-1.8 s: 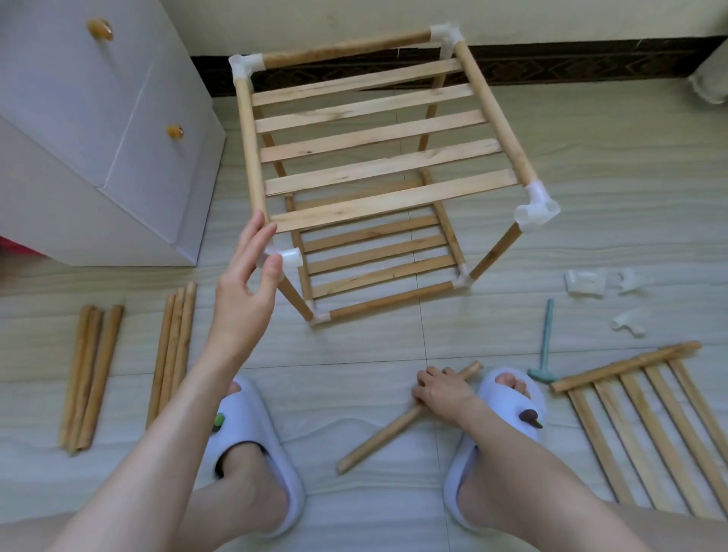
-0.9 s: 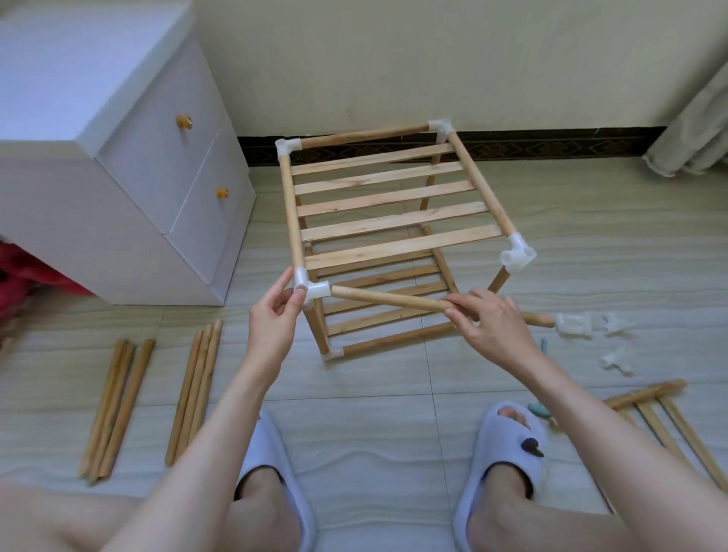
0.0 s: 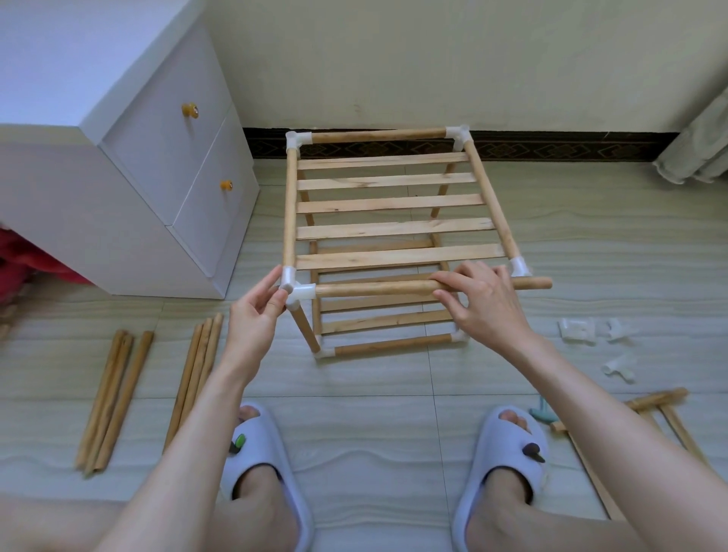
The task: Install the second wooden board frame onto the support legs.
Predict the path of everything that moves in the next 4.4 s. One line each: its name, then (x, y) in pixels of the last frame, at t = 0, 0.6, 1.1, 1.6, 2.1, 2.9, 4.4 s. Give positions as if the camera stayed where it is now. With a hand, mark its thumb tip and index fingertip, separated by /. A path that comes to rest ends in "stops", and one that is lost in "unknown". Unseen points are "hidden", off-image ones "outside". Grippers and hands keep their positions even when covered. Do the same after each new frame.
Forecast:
wooden slatted rack: (392, 233) (391, 235) (396, 238) (396, 238) (394, 231) (385, 232) (379, 227)
wooden crossbar rod: (432, 287) (412, 285) (417, 285) (420, 279) (420, 269) (409, 279) (404, 279)
white plastic corner connector: (519, 270) (518, 283) (520, 288) (519, 279) (522, 265) (509, 284) (525, 282)
left hand: (289, 286)/(282, 262) (279, 281)/(276, 254) (461, 295)/(477, 261) (513, 284)/(512, 266) (515, 263)/(507, 255) (511, 266)/(489, 274) (490, 289)/(487, 273)
right hand: (436, 291)/(432, 281) (408, 282)/(400, 270) (540, 300)/(541, 268) (509, 292)/(511, 261) (517, 277)/(510, 267) (515, 267)/(504, 255) (535, 278)/(520, 287)

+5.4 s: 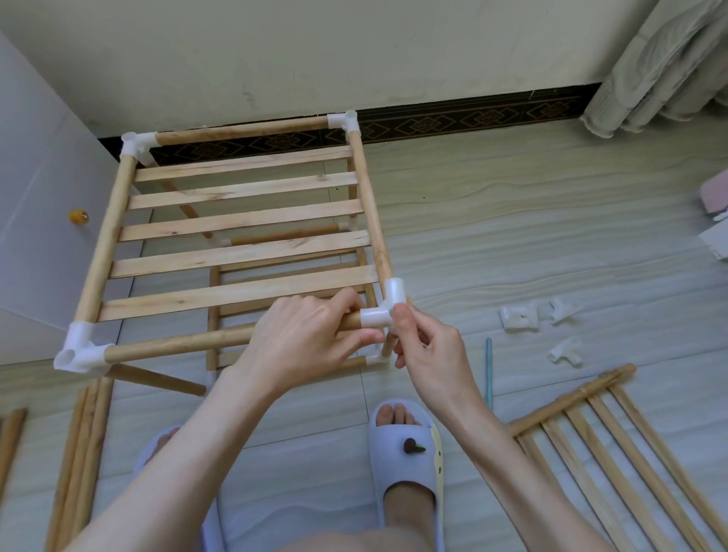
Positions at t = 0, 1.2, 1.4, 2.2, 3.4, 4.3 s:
wooden slatted rack: (245, 256) (235, 263) (236, 264) (208, 246) (219, 242) (268, 200)
wooden crossbar rod: (237, 337) (204, 352) (201, 353) (170, 328) (117, 319) (136, 181)
white plastic corner connector: (387, 306) (357, 350) (355, 349) (318, 306) (253, 350) (152, 272)
left hand: (388, 326)/(349, 318) (366, 347)/(326, 361) (365, 344)/(326, 360) (336, 311)/(302, 321) (258, 360)/(253, 346) (166, 282)/(147, 254)
right hand: (399, 303)/(376, 332) (343, 272)/(352, 284) (342, 275)/(349, 287) (354, 342)/(332, 318) (312, 297)/(313, 286) (208, 291)/(213, 271)

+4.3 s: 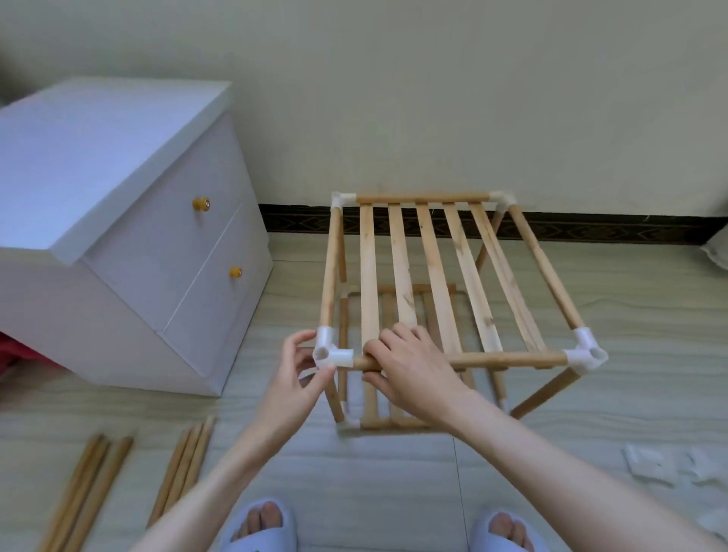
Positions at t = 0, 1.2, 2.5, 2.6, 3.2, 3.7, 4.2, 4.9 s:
wooden slatted rack: (438, 302) (419, 304) (442, 313) (441, 313) (442, 317) (437, 315) (453, 335) (440, 336)
wooden crossbar rod: (331, 267) (313, 283) (340, 306) (339, 307) (340, 311) (342, 316) (400, 390) (400, 418)
white plastic corner connector: (328, 351) (316, 351) (363, 402) (364, 403) (370, 408) (389, 423) (529, 490) (549, 476)
left hand: (335, 362)/(328, 334) (314, 329)/(325, 357) (346, 304)/(403, 342) (345, 306)/(402, 343) (343, 308)/(405, 343) (340, 319)/(400, 341) (410, 400)/(434, 408) (287, 319)/(310, 312)
right hand: (363, 376)/(371, 357) (367, 367)/(380, 364) (427, 352)/(427, 373) (426, 355)/(425, 374) (418, 355)/(419, 376) (418, 372)/(445, 400) (482, 354)/(517, 396) (360, 396)/(404, 346)

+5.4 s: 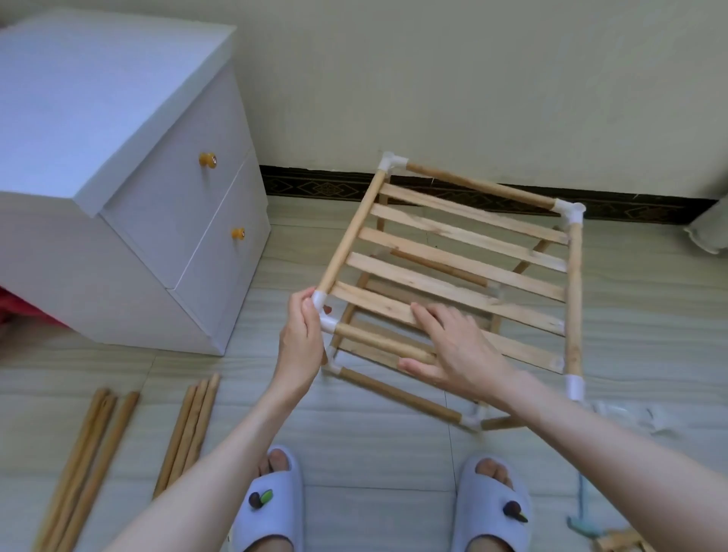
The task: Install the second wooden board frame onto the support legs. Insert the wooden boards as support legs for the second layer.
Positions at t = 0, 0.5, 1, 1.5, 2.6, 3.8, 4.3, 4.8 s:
wooden slatted rack: (455, 285) (452, 290) (411, 295) (422, 287) stops
wooden crossbar rod: (444, 361) (499, 364) (549, 323) (545, 254) (540, 258) stops
white plastic corner connector: (574, 390) (623, 339) (576, 236) (507, 182) (497, 189) stops
bunch of wooden rods: (85, 467) (85, 467) (85, 467) (85, 467) (85, 467) (134, 462) (146, 456) (122, 461)
left hand: (308, 298)/(323, 292) (369, 324)/(383, 311) (382, 325)/(399, 296) (329, 289)/(333, 284) (249, 388)/(248, 339) (167, 477)/(112, 461) (154, 483)/(142, 485) (147, 474)/(142, 472)
right hand: (399, 359)/(411, 299) (482, 374)/(454, 327) (426, 348)/(434, 298) (480, 362)/(479, 332) (308, 373)/(299, 315) (259, 472)/(250, 434) (259, 475)/(252, 435) (218, 463)/(228, 446)

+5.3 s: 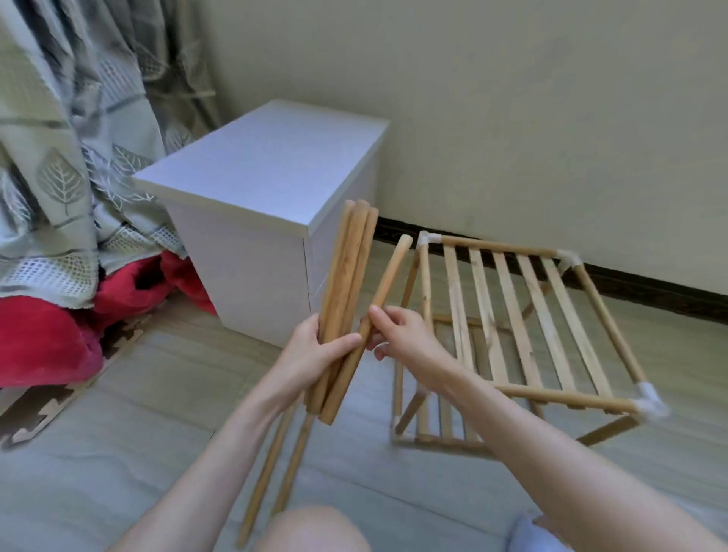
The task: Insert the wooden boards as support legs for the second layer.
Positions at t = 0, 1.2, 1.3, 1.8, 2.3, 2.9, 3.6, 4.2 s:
bunch of wooden rods: (341, 302) (437, 249) (427, 244) (394, 242) (379, 243) (458, 228) (699, 339) (573, 371)
wooden leg rod: (366, 330) (457, 308) (466, 311) (454, 315) (463, 319) (460, 312) stops
wooden leg rod: hidden hidden hidden hidden hidden (463, 221) outside outside
left hand: (359, 336)/(351, 328) (441, 284)/(436, 277) (436, 278)/(430, 273) (413, 271)/(404, 272) (397, 269)/(387, 272) (479, 282)/(474, 259) (671, 376)/(665, 363) (542, 396)/(552, 391)
right hand: (370, 306)/(362, 328) (447, 324)/(450, 319) (455, 328)/(457, 325) (445, 331)/(453, 336) (466, 275)/(463, 282) (531, 251)/(504, 245) outside outside

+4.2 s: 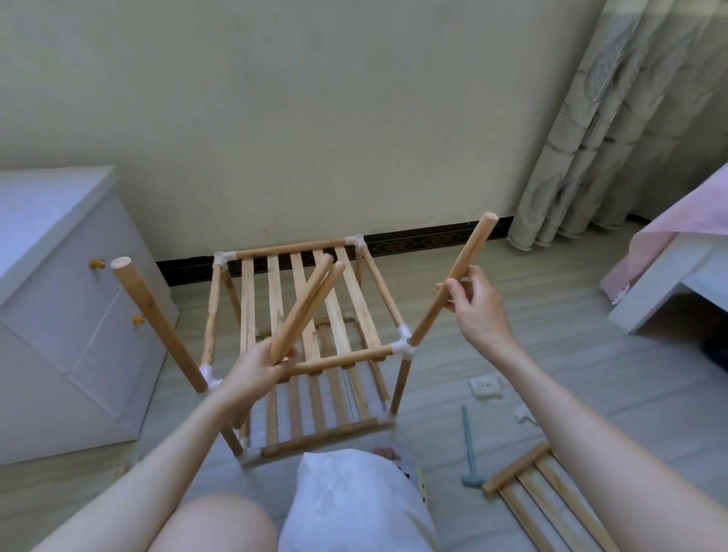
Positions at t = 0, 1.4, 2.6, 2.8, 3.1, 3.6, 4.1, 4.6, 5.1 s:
wooden slatted rack: (307, 336) (307, 336) (285, 321) (282, 316) (276, 302) (276, 316) (267, 320) stops
wooden crossbar rod: (383, 287) (383, 287) (354, 326) (344, 330) (301, 338) (278, 355) (258, 359) stops
white plastic corner connector: (355, 242) (355, 242) (387, 274) (387, 284) (377, 311) (368, 342) (346, 350) stops
bunch of wooden rods: (287, 330) (291, 344) (187, 382) (185, 383) (153, 405) (199, 385) (276, 329) (310, 356) (309, 356)
wooden leg rod: (162, 326) (162, 326) (115, 236) (119, 225) (150, 198) (171, 192) stops
wooden leg rod: (453, 280) (427, 281) (287, 321) (250, 323) (160, 296) (119, 300) (98, 297) stops
wooden leg rod: hidden hidden hidden hidden hidden (206, 372) (327, 289) (396, 286) (376, 288)
left hand: (295, 361)/(299, 352) (280, 373)/(282, 369) (225, 392)/(227, 385) (221, 393)/(222, 382) (194, 403)/(192, 394) (233, 403)/(232, 385) (297, 355)/(304, 340) (288, 375)/(291, 338) (286, 376)/(288, 339)
right hand: (448, 276)/(446, 276) (413, 294)/(420, 298) (310, 370)/(316, 363) (280, 371)/(297, 366) (238, 347)/(234, 339) (269, 345)/(275, 350) (313, 292)/(315, 290) (384, 288)/(392, 288) (355, 311)/(361, 304)

